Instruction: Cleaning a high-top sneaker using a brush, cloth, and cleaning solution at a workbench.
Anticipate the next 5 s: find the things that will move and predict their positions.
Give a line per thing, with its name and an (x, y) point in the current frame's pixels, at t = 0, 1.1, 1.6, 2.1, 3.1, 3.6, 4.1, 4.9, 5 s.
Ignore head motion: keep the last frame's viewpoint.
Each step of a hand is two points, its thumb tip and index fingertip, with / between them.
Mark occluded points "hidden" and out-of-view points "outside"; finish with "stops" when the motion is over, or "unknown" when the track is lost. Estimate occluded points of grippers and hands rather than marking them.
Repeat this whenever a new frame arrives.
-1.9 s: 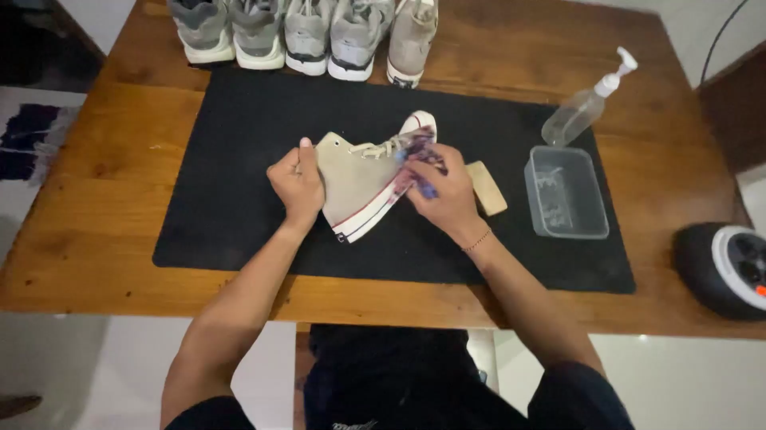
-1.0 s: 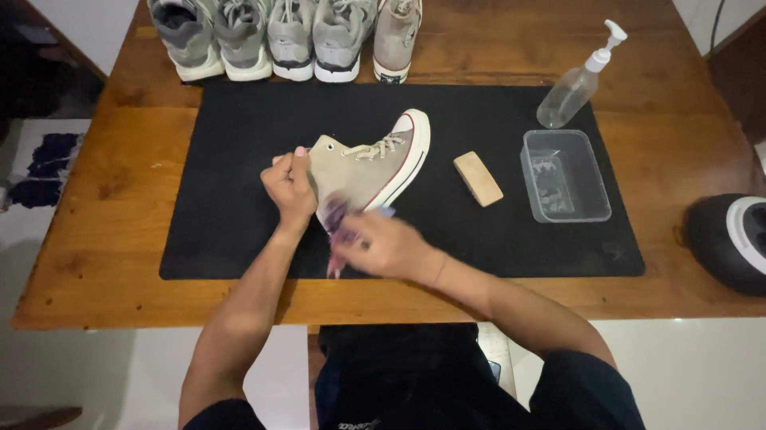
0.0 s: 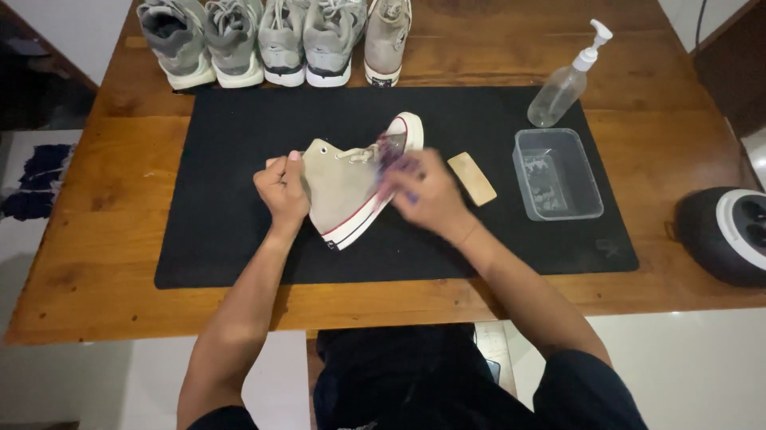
purple and blue patterned cloth: (394, 164) (333, 239) (465, 115) (464, 124) stops
wooden shoe brush: (472, 178) (472, 178) (472, 178) (472, 178) (543, 165) (526, 111) (362, 186) (360, 209) (346, 237)
right hand: (392, 187)/(387, 176) (344, 265)/(334, 261) (467, 128)/(464, 115) (458, 135)/(466, 112) (541, 158)/(550, 159) (525, 128)/(537, 107) (375, 203)/(354, 191) (372, 231)/(353, 215) (360, 252)/(337, 244)

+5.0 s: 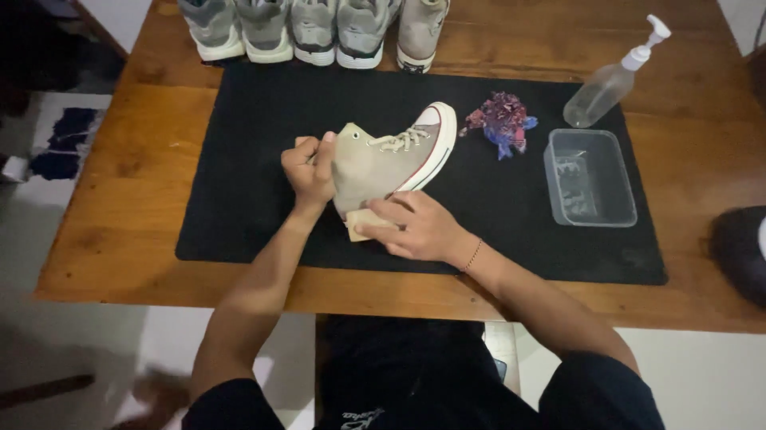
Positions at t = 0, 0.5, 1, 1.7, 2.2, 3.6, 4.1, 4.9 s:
wooden shoe brush: (371, 223) (356, 179) (376, 206) (426, 162) (437, 153) (442, 155) (456, 134) (434, 178)
right hand: (382, 240)/(359, 229) (365, 197)/(347, 183) (381, 229)/(362, 215) (427, 183)/(416, 166) (437, 172)/(430, 156) (443, 173)/(433, 154) (453, 161)/(448, 146) (436, 197)/(431, 183)

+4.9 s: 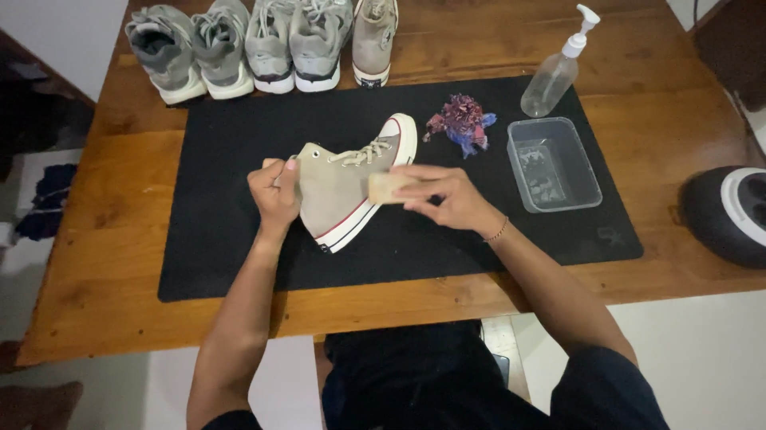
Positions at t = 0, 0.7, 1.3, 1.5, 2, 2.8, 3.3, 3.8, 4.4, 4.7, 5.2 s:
beige high-top sneaker: (349, 184) (343, 180) (348, 179) (348, 182) (355, 182) (363, 171) (364, 172) (355, 171) stops
wooden shoe brush: (393, 188) (383, 191) (389, 183) (386, 187) (374, 205) (363, 226) (387, 197) (392, 186) (391, 175) (371, 212) (396, 170)
left hand: (290, 159)/(284, 194) (283, 153)/(282, 187) (288, 164)/(294, 197) (290, 167)/(294, 198) (297, 168)/(308, 196) (305, 155)/(315, 188) (310, 157)/(315, 187) (297, 153)/(302, 185) stops
right hand: (400, 205)/(393, 192) (397, 197)/(370, 196) (389, 203)/(377, 193) (379, 214)/(374, 195) (363, 235)/(360, 219) (353, 258)/(345, 244) (373, 222)/(366, 206) (381, 217)/(377, 200) (380, 201)/(373, 178) (361, 244)/(349, 226) (386, 199)/(378, 178)

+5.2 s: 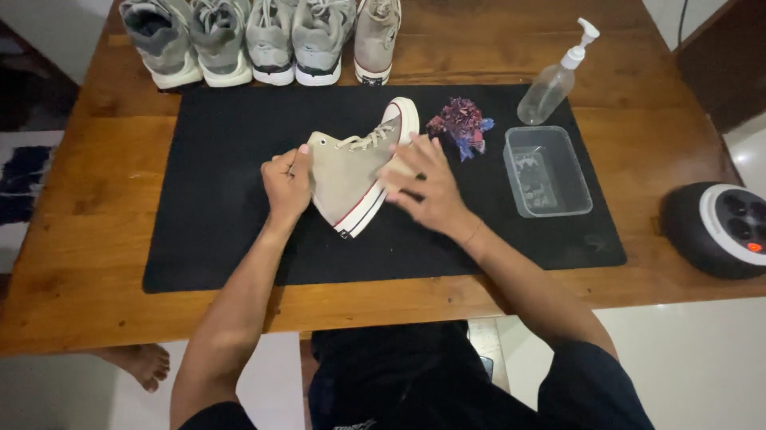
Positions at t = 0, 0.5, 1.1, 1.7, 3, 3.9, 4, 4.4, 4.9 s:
wooden shoe brush: (399, 170) (377, 215) (399, 171) (388, 188) (379, 201) (415, 145) (408, 156) (413, 150) (400, 174)
right hand: (387, 198)/(380, 177) (369, 250)/(357, 229) (389, 199)/(384, 183) (377, 218)/(368, 197) (367, 234)/(357, 217) (405, 160)/(403, 140) (393, 182)/(388, 161) (404, 167)/(401, 150) (390, 203)/(385, 187)

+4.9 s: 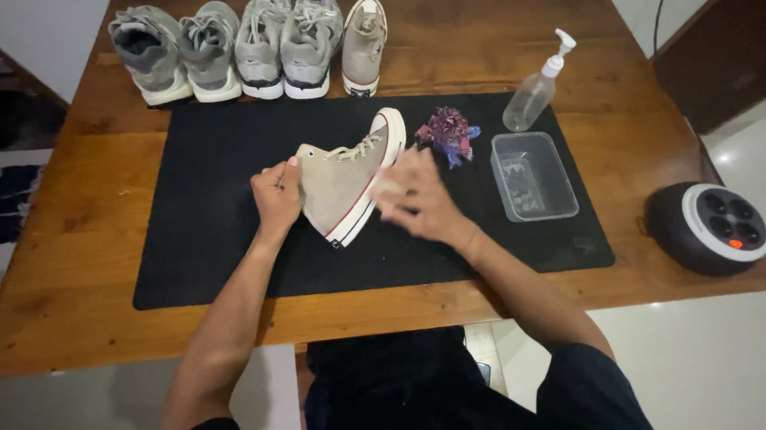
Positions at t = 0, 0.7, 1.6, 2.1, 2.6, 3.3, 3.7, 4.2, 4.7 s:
purple and blue patterned cloth: (448, 135) (448, 135) (448, 135) (448, 135) (448, 135) (448, 135) (448, 135) (434, 133) (419, 130)
wooden shoe brush: (390, 185) (369, 205) (378, 190) (375, 210) (389, 179) (392, 179) (437, 167) (450, 191) (450, 191)
right hand: (381, 214)/(376, 198) (356, 235)/(346, 214) (366, 216)/(359, 198) (364, 244)/(356, 228) (377, 210)/(371, 193) (379, 206)/(373, 190) (417, 173)/(421, 158) (425, 150)/(432, 131) (424, 141)/(415, 127)

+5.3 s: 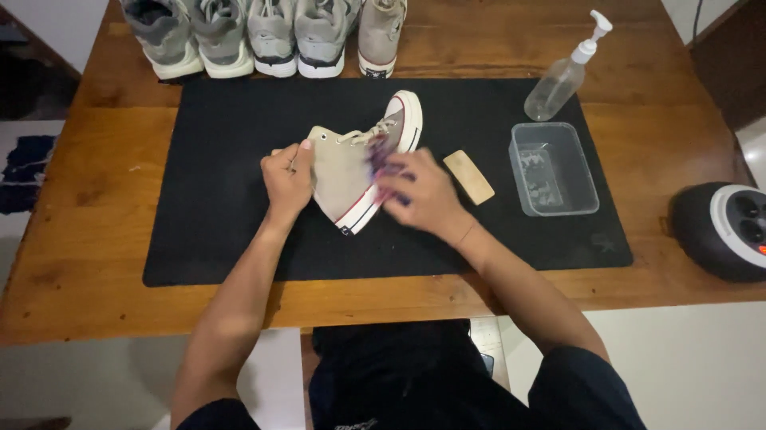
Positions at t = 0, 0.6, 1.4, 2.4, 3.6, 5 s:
purple and blue patterned cloth: (385, 161) (405, 145) (354, 207) (454, 114) (458, 123) (458, 123)
wooden shoe brush: (469, 177) (469, 177) (469, 177) (469, 177) (543, 176) (348, 193)
left hand: (305, 142)/(302, 177) (304, 141)/(305, 177) (303, 142)/(303, 176) (305, 143)/(299, 177) (327, 172)/(308, 180) (324, 153)/(307, 185)
right hand: (383, 196)/(377, 184) (402, 163)/(399, 141) (362, 242)/(352, 227) (453, 133)/(449, 109) (532, 179)/(545, 157) (359, 212)/(343, 199)

